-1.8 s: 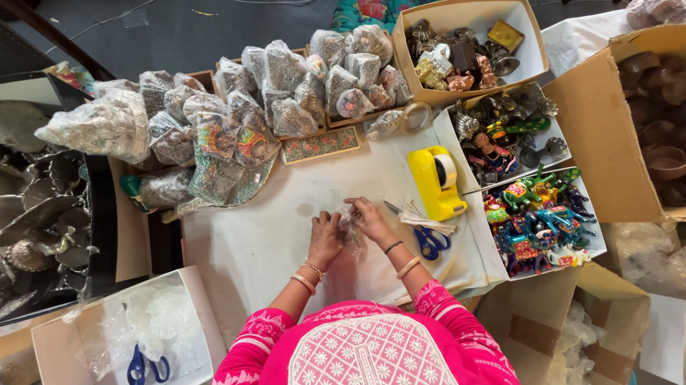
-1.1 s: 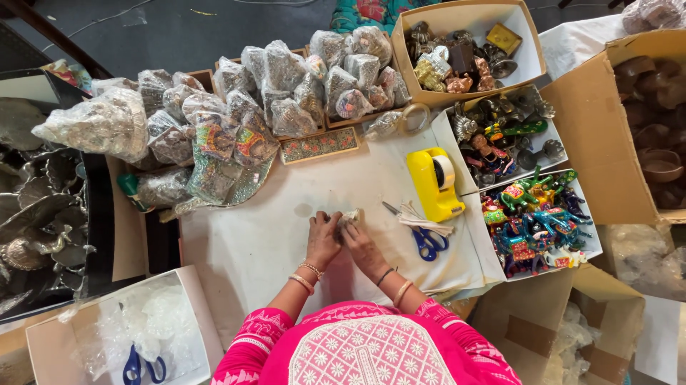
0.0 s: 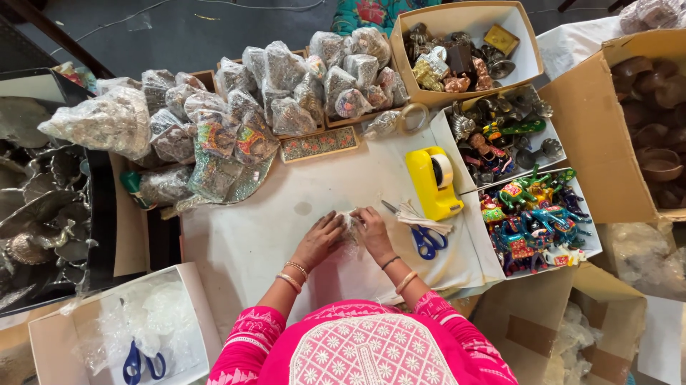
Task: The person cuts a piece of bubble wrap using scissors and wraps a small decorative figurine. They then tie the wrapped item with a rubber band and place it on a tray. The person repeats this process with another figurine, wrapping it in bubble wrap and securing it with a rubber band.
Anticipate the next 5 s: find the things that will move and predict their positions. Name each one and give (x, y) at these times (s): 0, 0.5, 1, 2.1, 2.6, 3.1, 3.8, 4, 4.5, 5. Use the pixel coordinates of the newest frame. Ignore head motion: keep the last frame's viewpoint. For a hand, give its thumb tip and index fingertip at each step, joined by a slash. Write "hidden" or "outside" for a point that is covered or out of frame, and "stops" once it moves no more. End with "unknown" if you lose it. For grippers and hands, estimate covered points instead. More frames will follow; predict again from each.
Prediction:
green painted elephant figurine in clear wrap: (348, 225) (343, 223) (335, 229) (347, 222) (348, 224) (348, 226) (346, 219) stops
left hand: (341, 242)/(344, 227) (343, 242)/(339, 220) (316, 257)/(315, 244) (338, 230)/(344, 223) (339, 229)/(341, 221) (340, 230)/(341, 222) (346, 238)/(343, 225) (344, 234)/(343, 223) (341, 230)/(347, 216) (343, 230)/(342, 224)
right hand: (356, 218)/(354, 213) (343, 230)/(343, 224) (345, 230)/(340, 227) (346, 246)/(348, 217) (351, 246)/(342, 240) (347, 243)/(347, 228) (346, 230)/(348, 220) (349, 225)/(348, 219) (345, 226)/(348, 213) (354, 231)/(352, 217)

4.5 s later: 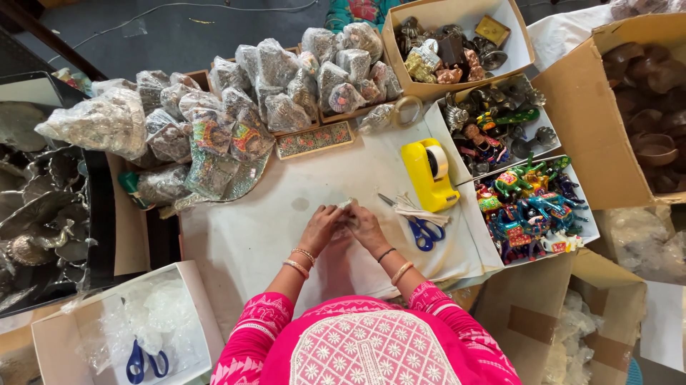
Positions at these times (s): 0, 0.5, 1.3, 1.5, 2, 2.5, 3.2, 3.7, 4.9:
green painted elephant figurine in clear wrap: (344, 213) (347, 213) (345, 212) (346, 212) (345, 212) (347, 210) (350, 213) (351, 213) (339, 196)
left hand: (340, 223)/(346, 208) (341, 223)/(340, 217) (340, 225)/(341, 217) (342, 232)/(343, 218) (342, 233)/(345, 217) (344, 229)/(344, 216) (343, 230)/(345, 215) (341, 228)/(346, 213) (333, 211)/(335, 196)
right hand: (344, 219)/(346, 206) (352, 224)/(350, 210) (344, 224)/(342, 207) (345, 224)/(347, 213) (347, 224)/(348, 213) (350, 225)/(349, 218) (462, 192)/(462, 186) (449, 186)/(452, 186) (451, 200)/(453, 201)

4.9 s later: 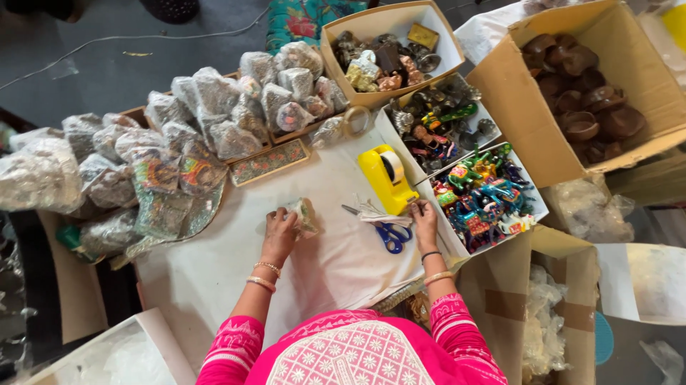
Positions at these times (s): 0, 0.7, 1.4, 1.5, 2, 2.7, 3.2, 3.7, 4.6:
right hand: (411, 203)/(414, 204) (413, 204)/(415, 204) (410, 225)/(411, 225) (396, 222)/(397, 221) (300, 223)/(302, 220) (299, 227)/(303, 221) (302, 224)/(307, 219) (306, 241)/(299, 232) (306, 232)/(300, 224)

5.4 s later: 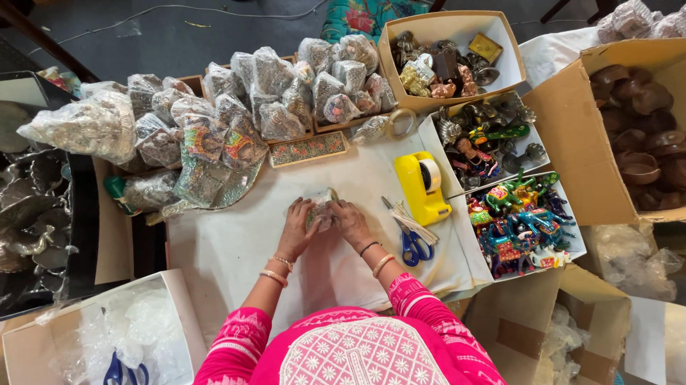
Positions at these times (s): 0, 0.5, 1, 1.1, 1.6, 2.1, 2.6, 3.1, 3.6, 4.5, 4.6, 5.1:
left hand: (319, 222)/(314, 204) (322, 231)/(325, 221) (323, 231)/(327, 219) (323, 229)/(327, 217) (319, 236)/(326, 221) stops
right hand: (334, 219)/(328, 205) (332, 217)/(327, 206) (327, 217)/(329, 206) (330, 216)/(328, 205) (330, 218)/(328, 206) (404, 211)/(402, 204) (443, 200)/(445, 199) (450, 201)/(451, 199) (446, 215)/(454, 213) (445, 216)/(447, 215) (445, 216)/(448, 215) (437, 226)/(440, 225)

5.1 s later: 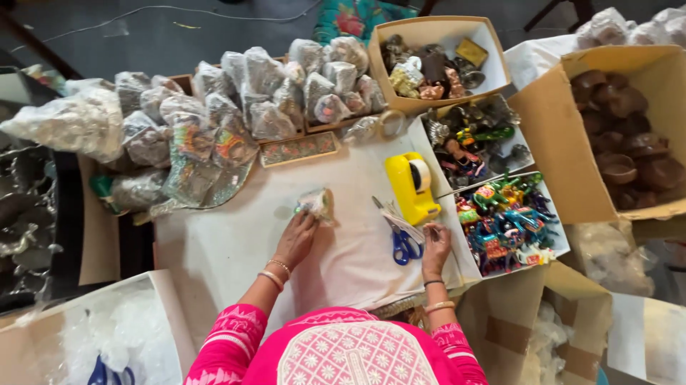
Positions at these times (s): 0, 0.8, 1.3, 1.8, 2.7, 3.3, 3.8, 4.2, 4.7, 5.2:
green painted elephant figurine in clear wrap: (315, 205) (313, 205) (313, 204) (311, 204) (311, 204) (315, 206) (296, 199) (272, 214) (273, 216) (278, 223)
left hand: (310, 231)/(317, 219) (308, 236)/(316, 222) (309, 236)/(317, 224) (308, 237)/(316, 221) (309, 238)/(315, 222) (305, 233)/(309, 215) (306, 211)/(282, 197) (258, 221)/(261, 218) (261, 205)/(246, 197) (271, 219)/(259, 202)
right hand: (427, 226)/(430, 225) (323, 224)/(322, 219) (321, 224)/(319, 219) (319, 218)/(316, 208) (321, 217)/(323, 209) (335, 214)/(335, 211) (313, 215)/(305, 212) (323, 231)/(319, 229) (342, 240)/(337, 227) (342, 238)/(338, 226)

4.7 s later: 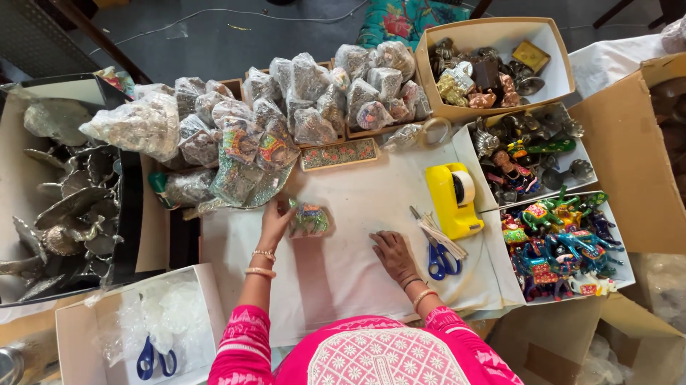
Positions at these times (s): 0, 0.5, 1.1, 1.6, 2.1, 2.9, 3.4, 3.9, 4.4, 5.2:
green painted elephant figurine in clear wrap: (309, 219) (312, 226) (355, 155) (365, 133) (366, 139) stops
teal painted elephant figurine: (581, 244) (581, 244) (581, 244) (581, 244) (581, 244) (581, 244) (581, 244) (573, 241) (564, 241) (362, 253)
left hand: (297, 208)/(284, 200) (306, 222)/(295, 205) (347, 154)/(340, 143) (355, 134)/(349, 115) (346, 249)/(339, 223) (344, 279)/(339, 251) (320, 322)/(321, 306) (318, 291)/(322, 285) (390, 266)/(393, 263) (366, 254)/(365, 246)
right hand: (374, 248)/(370, 234) (375, 246)/(371, 234) (378, 247)/(373, 234) (378, 246)/(375, 234) (379, 247)/(376, 235) (388, 240)/(399, 219) (426, 272)/(424, 264) (566, 236)/(579, 239) (581, 254)/(585, 256) (544, 248)/(562, 242)

